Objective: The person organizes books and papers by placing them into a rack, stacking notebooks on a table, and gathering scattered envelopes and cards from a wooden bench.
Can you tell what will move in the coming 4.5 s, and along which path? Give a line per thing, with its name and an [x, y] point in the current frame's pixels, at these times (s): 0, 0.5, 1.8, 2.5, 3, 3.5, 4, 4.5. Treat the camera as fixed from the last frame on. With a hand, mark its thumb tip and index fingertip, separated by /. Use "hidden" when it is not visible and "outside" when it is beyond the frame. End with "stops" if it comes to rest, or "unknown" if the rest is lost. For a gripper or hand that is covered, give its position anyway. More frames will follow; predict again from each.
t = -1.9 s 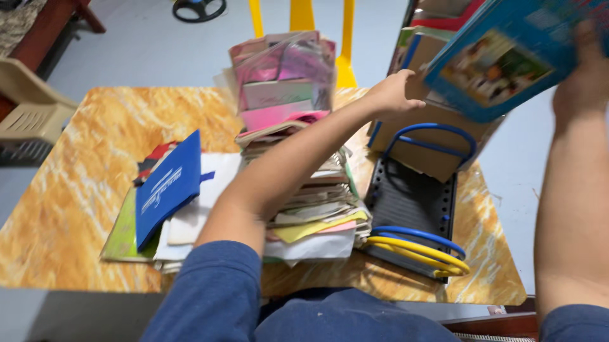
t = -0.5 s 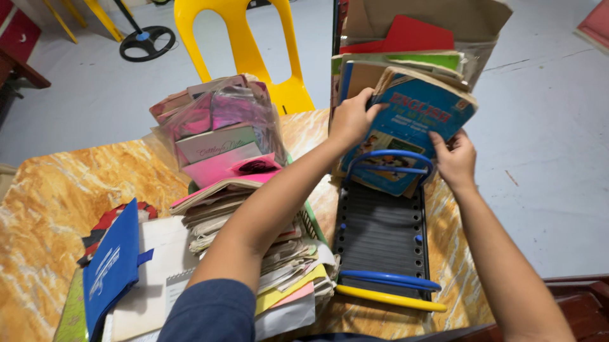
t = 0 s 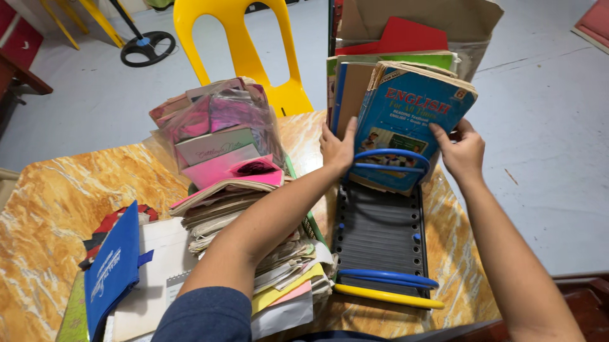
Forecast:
blue English textbook: [404, 128] [395, 124] [395, 121] [391, 123] [397, 123] [339, 207] stops
stack of white-covered notebooks: [154, 280] [154, 280] [154, 280] [154, 280] [154, 280] [154, 280] [154, 280] [177, 264]
left hand: [356, 121]/[319, 124] [342, 128]/[314, 139] [355, 117]/[347, 109] [351, 122]/[341, 116] [352, 139]/[335, 123] [328, 252]/[325, 221] [199, 332]/[189, 312] [143, 302]/[113, 283]
right hand: [437, 123]/[444, 120] [434, 110]/[437, 107] [432, 100]/[451, 90] [421, 95]/[437, 81] [437, 114]/[466, 99] [355, 229]/[353, 200] outside/[193, 313] outside/[115, 341]

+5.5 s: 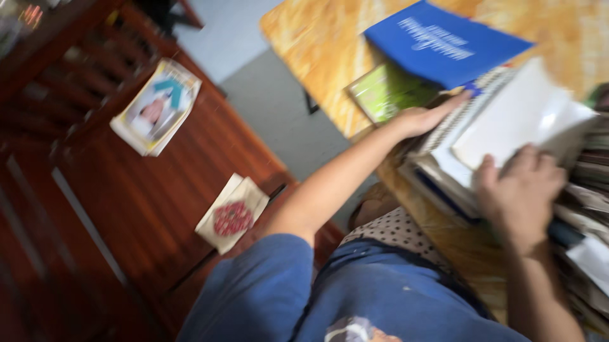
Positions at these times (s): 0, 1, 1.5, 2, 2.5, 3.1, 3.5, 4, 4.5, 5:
stack of white-covered notebooks: [500, 133] [444, 145] [445, 151] [438, 149] outside outside outside outside outside outside
blue Health & Wealth pouch: [442, 43] [410, 47] stops
left hand: [468, 95]/[454, 105] [413, 141]/[405, 146] [422, 146]/[411, 152] [411, 168]/[412, 151] outside outside outside outside outside outside
right hand: [489, 160]/[534, 150] [461, 191]/[521, 163] [485, 176]/[460, 178] [480, 168]/[461, 170] outside outside outside outside outside outside

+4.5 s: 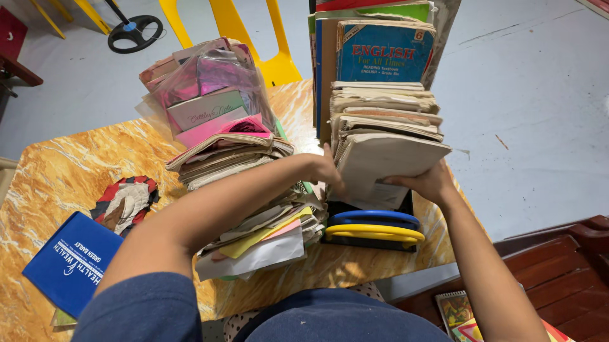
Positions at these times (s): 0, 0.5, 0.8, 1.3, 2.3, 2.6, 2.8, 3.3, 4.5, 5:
stack of white-covered notebooks: [383, 147] [385, 151] [382, 151] [381, 148] [371, 144] [372, 147] [374, 147] [373, 143] [369, 116] [379, 102]
stack of notebooks with red cartoon cover: [463, 320] [463, 320] [463, 320] [463, 320] [493, 319] [492, 323] [498, 325] [484, 296] [465, 166] [396, 171]
left hand: [347, 185]/[322, 136] [363, 179]/[385, 86] [373, 172]/[385, 91] [359, 139]/[401, 116] [348, 170]/[378, 113] [345, 172]/[370, 112] [342, 169]/[368, 116] [349, 172]/[374, 105] [347, 136]/[387, 111] [332, 154]/[366, 116]
right hand: [388, 182]/[394, 157] [376, 194]/[443, 137] [375, 206]/[408, 155] [373, 197]/[424, 157] [493, 330]/outside [487, 334]/outside [490, 330]/outside [485, 305]/[482, 309] [477, 191]/[493, 159] [407, 197]/[410, 173]

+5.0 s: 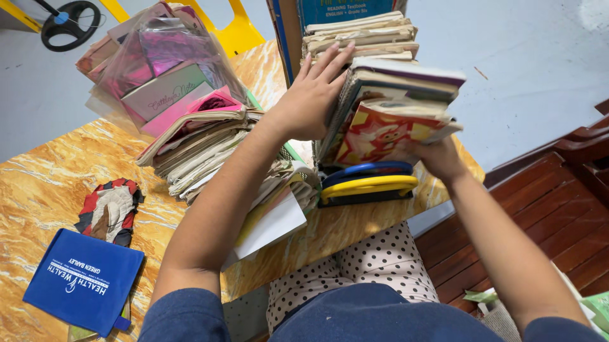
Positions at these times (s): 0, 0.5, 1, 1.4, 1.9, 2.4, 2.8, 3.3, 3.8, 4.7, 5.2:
stack of white-covered notebooks: [360, 46] [365, 65] stops
stack of notebooks with red cartoon cover: [390, 116] [378, 126] [378, 137] [371, 145] [336, 143] [328, 131] [364, 129] stops
bundle of worn booklets and folders: [500, 314] [500, 314] [500, 314] [500, 314] [500, 314] [560, 309] [554, 300] [572, 310] outside [506, 313] [496, 303]
green card with ribbon: [597, 312] [597, 312] [597, 312] [597, 312] [597, 312] [597, 312] [608, 332] outside outside [583, 279] [553, 294]
left hand: [320, 113]/[348, 63] [348, 164]/[371, 78] [353, 160]/[359, 120] [358, 150]/[356, 128] [331, 127]/[331, 105] [321, 116]/[322, 94] [384, 88]/[383, 75] [517, 242]/[509, 206] [525, 287]/[520, 277] [455, 282]/[448, 280] [449, 283]/[447, 279]
right hand: [405, 144]/[404, 119] [383, 156]/[376, 139] [392, 161]/[385, 141] [405, 158]/[395, 158] [563, 319]/[590, 331] [523, 318]/outside [520, 314]/[515, 313] [532, 330]/[532, 318] [564, 331]/[584, 319] [566, 287]/[603, 265] [548, 301]/[570, 278]

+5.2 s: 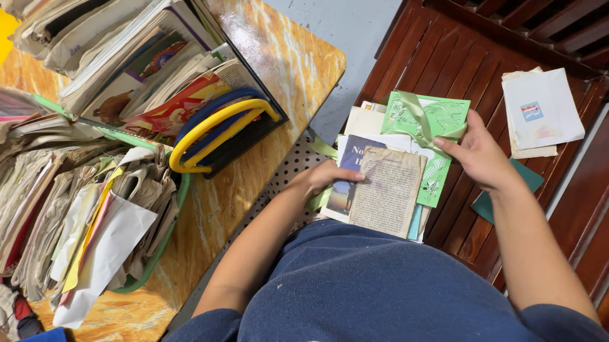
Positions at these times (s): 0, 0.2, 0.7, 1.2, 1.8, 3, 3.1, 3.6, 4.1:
stack of notebooks with red cartoon cover: [157, 81] [157, 81] [157, 81] [157, 81] [157, 81] [157, 81] [157, 81] [167, 96] [192, 107]
bundle of worn booklets and folders: [376, 179] [379, 176] [357, 172] [371, 167] [370, 161] [304, 47] outside outside outside
green card with ribbon: [425, 138] [474, 102] [399, 171] [446, 158] [404, 203] stops
left hand: [360, 177]/[365, 173] [361, 181]/[365, 171] [356, 168]/[359, 172] [357, 170]/[359, 167] [352, 171]/[356, 172] [293, 124]/[260, 74] [231, 89]/[165, 26] [164, 130]/[115, 114] [147, 133]/[98, 110]
right hand: [438, 142]/[448, 110] [485, 113]/[522, 93] [426, 156]/[437, 135] [462, 161]/[468, 155] [431, 152]/[440, 145] [375, 93]/[375, 46] [331, 33]/outside outside [187, 9]/outside

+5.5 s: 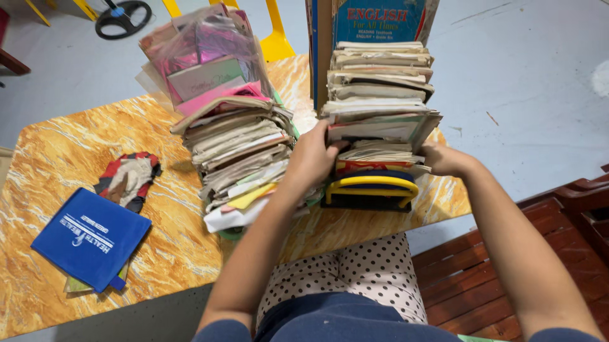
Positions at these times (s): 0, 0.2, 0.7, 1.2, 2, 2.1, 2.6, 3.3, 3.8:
stack of notebooks with red cartoon cover: [376, 157] [384, 151] [384, 151] [384, 151] [384, 151] [384, 151] [384, 151] [386, 162] [387, 163]
green card with ribbon: [481, 339] [481, 339] [481, 339] outside outside [504, 327] [531, 114] [442, 110] [387, 139]
left hand: [343, 144]/[331, 127] [348, 122]/[303, 96] [327, 113]/[323, 101] [397, 156]/[384, 127] [370, 159]/[365, 159] [370, 161]/[364, 160] [380, 174]/[370, 141] [371, 174]/[351, 152] [374, 172]/[360, 161]
right hand: [423, 169]/[406, 156] [417, 162]/[409, 145] [431, 158]/[435, 136] outside outside [541, 338]/[541, 330] [577, 142]/[583, 125] [483, 103]/[484, 96] [426, 131]/[410, 117]

